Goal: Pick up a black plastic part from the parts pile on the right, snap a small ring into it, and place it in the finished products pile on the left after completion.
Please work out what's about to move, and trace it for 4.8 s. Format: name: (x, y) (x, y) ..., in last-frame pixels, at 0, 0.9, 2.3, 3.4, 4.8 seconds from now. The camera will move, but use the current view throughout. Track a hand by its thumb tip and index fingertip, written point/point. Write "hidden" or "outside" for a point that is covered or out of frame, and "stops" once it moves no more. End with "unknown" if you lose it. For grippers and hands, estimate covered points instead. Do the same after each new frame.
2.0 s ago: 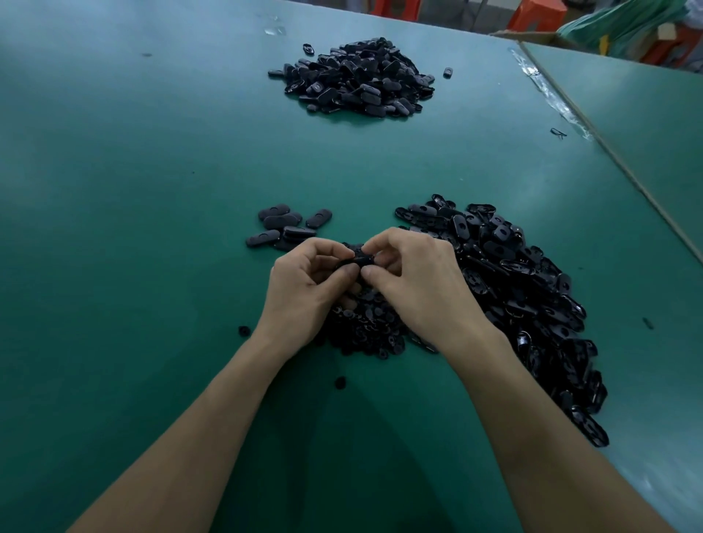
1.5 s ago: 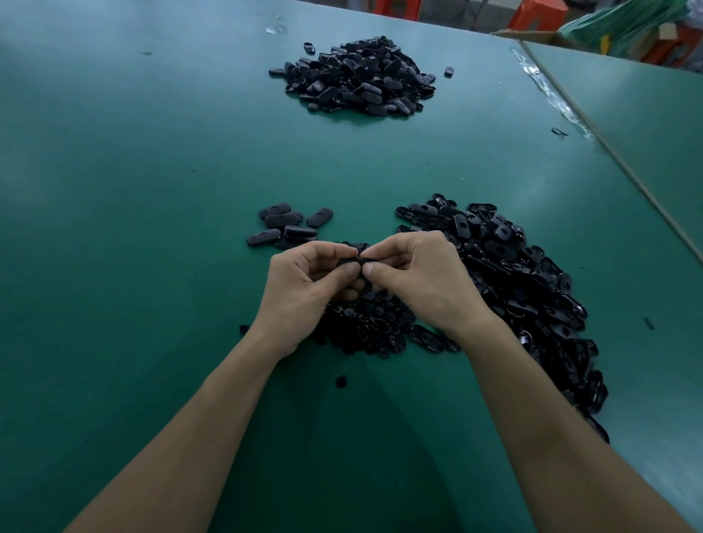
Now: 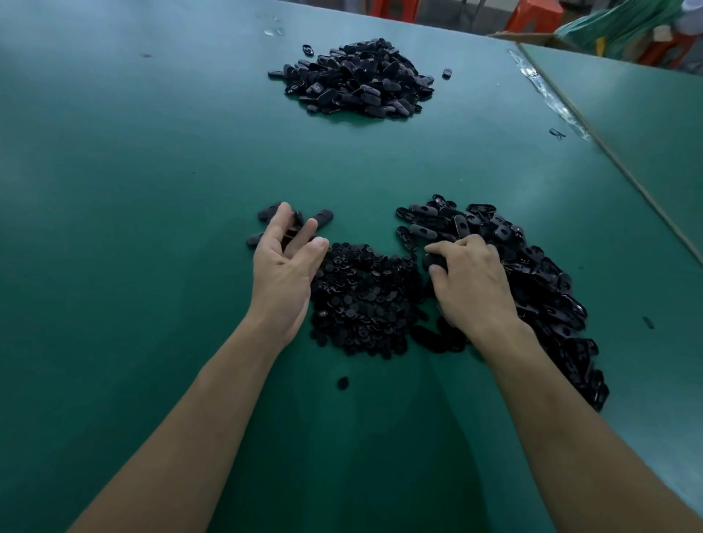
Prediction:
black oval plastic part: hidden (364, 258) (353, 247) (352, 246) (358, 262)
left hand: (319, 243)/(288, 210) (354, 255)/(356, 249) (338, 247)/(346, 241) (344, 249)/(346, 237) (359, 269)/(362, 257)
right hand: (434, 262)/(430, 244) (365, 269)/(362, 229) (349, 299)/(355, 284) (374, 257)/(366, 261) (369, 260)/(362, 258)

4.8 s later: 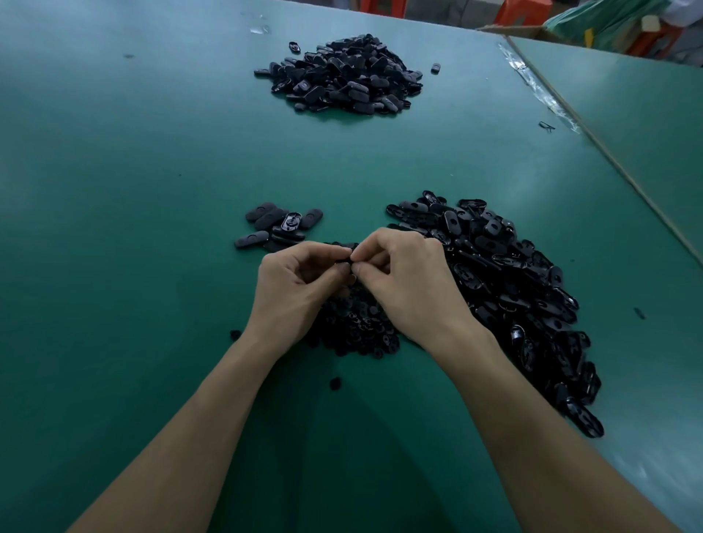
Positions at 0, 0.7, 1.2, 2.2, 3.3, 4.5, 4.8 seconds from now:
left hand: (348, 268)/(351, 256) (346, 268)/(348, 257) (351, 275)/(349, 261) (352, 270)/(345, 253) (341, 261)/(339, 245) stops
right hand: (358, 259)/(351, 257) (363, 257)/(357, 253) (360, 259)/(362, 258) (362, 267)/(355, 255) (349, 263)/(345, 243) (357, 251)/(346, 248) (357, 256)/(349, 253)

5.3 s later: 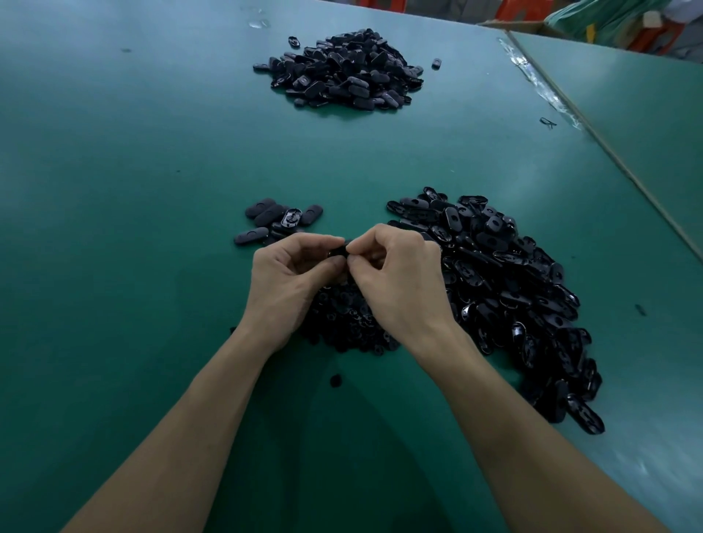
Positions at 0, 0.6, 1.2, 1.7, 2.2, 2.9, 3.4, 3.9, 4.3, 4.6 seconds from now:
black oval plastic part: (339, 252) (334, 255) (343, 256) (342, 259) (305, 218) (298, 208) stops
left hand: (343, 263)/(342, 244) (343, 260)/(336, 249) (347, 263)/(341, 247) (345, 266)/(335, 252) (306, 234)/(297, 214) (324, 247)/(326, 231) (322, 246)/(326, 234) (347, 253)/(343, 237) (347, 254)/(343, 244) (341, 250)/(341, 238)
right hand: (357, 253)/(345, 250) (350, 255)/(339, 242) (355, 260)/(350, 249) (355, 260)/(348, 249) (424, 257)/(431, 232) (424, 273)/(421, 258) (440, 239)/(424, 231) (366, 256)/(362, 239) (352, 257)/(364, 252) (368, 241)/(365, 243)

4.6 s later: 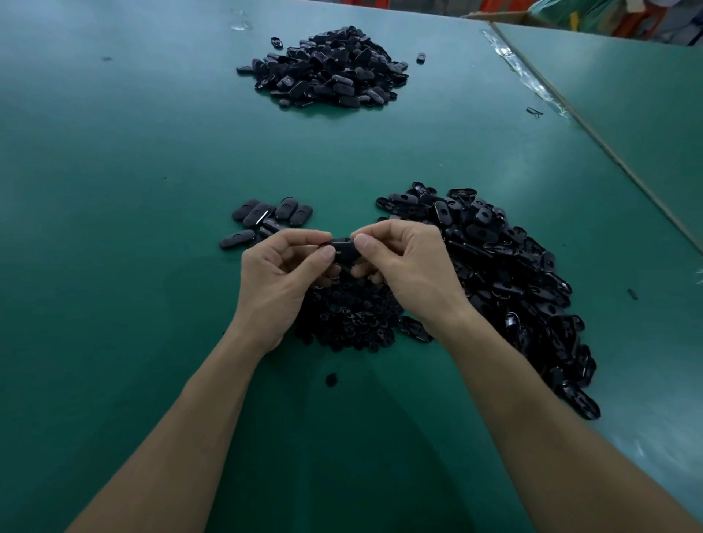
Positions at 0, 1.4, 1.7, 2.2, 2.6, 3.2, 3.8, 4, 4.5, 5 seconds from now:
black oval plastic part: (344, 249) (337, 247) (332, 249) (334, 251) (334, 251) (328, 249) (334, 253) stops
left hand: (331, 249)/(330, 238) (327, 253)/(327, 242) (333, 257)/(331, 245) (331, 259)/(332, 248) (332, 260)/(331, 248) (331, 258)/(330, 249) (335, 261)/(325, 243) (336, 261)/(328, 246) stops
right hand: (358, 239)/(354, 241) (345, 260)/(349, 244) (337, 256)/(338, 252) (350, 246)/(339, 247) (348, 252)/(339, 253) (344, 250)/(332, 243) (345, 254)/(342, 245) (343, 253)/(346, 248) stops

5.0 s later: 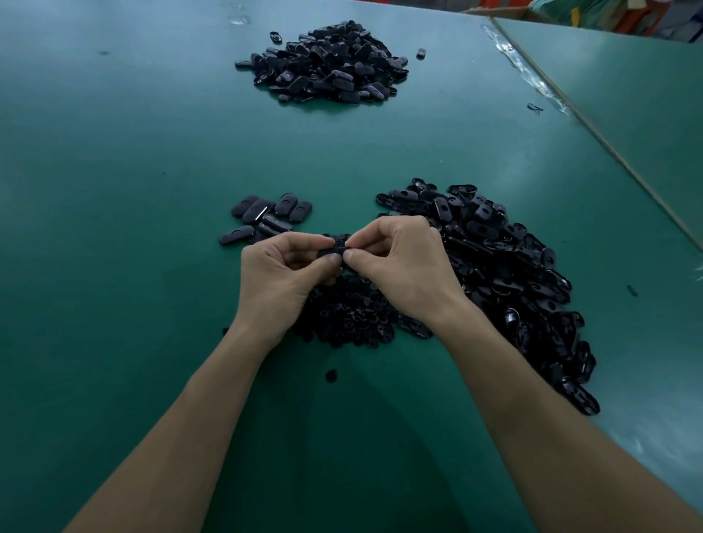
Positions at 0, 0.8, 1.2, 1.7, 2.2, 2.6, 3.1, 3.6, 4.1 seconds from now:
black oval plastic part: (336, 251) (320, 221) stops
black oval plastic part: hidden hidden hidden hidden hidden (398, 230) (344, 238) (340, 245) (328, 237)
left hand: (340, 259)/(332, 244) (286, 231)/(273, 204) (302, 234)/(306, 224) (310, 235)/(311, 227) (312, 236)/(311, 229) (320, 237)/(316, 227) (338, 248)/(336, 238) (328, 246)/(329, 233) (319, 240)/(320, 228)
right hand: (345, 252)/(346, 248) (419, 250)/(416, 238) (422, 249)/(420, 241) (447, 236)/(429, 224) (437, 252)/(420, 240) (411, 216)/(394, 209) (344, 239)/(348, 216) (353, 234)/(350, 227) (352, 273)/(351, 271)

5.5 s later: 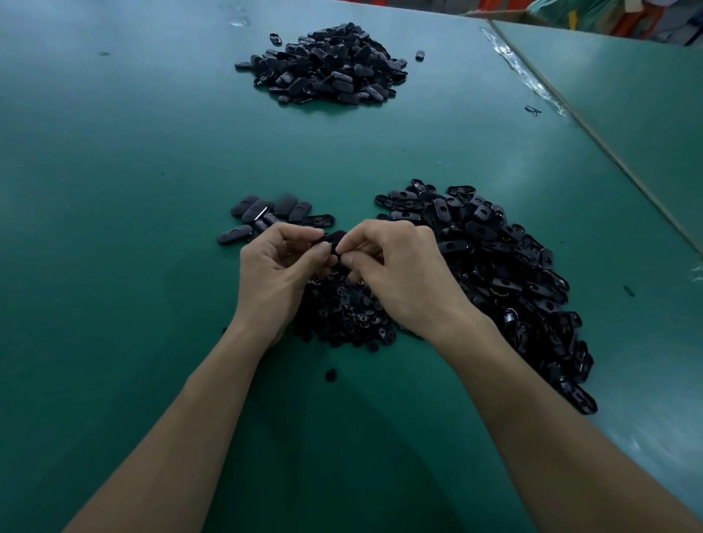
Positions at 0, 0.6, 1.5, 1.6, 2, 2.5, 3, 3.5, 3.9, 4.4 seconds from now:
black oval plastic part: (333, 241) (328, 244) (331, 248) (328, 248) (323, 245) (335, 251) (335, 251) (333, 250) (290, 211) (272, 207)
left hand: (328, 248)/(322, 237) (329, 249)/(325, 240) (335, 259)/(332, 248) (334, 259)/(330, 245) (333, 250)/(325, 241) (337, 257)/(333, 242) (341, 259)/(335, 241) (336, 258)/(329, 243) (289, 226)/(280, 208) (304, 239)/(259, 200)
right hand: (349, 251)/(337, 250) (343, 241)/(339, 239) (346, 248)/(336, 247) (344, 247)/(334, 242) (338, 252)/(329, 241) (348, 258)/(344, 247) (349, 254)/(344, 247) (347, 254)/(338, 247) (410, 251)/(411, 216) (419, 245)/(415, 240)

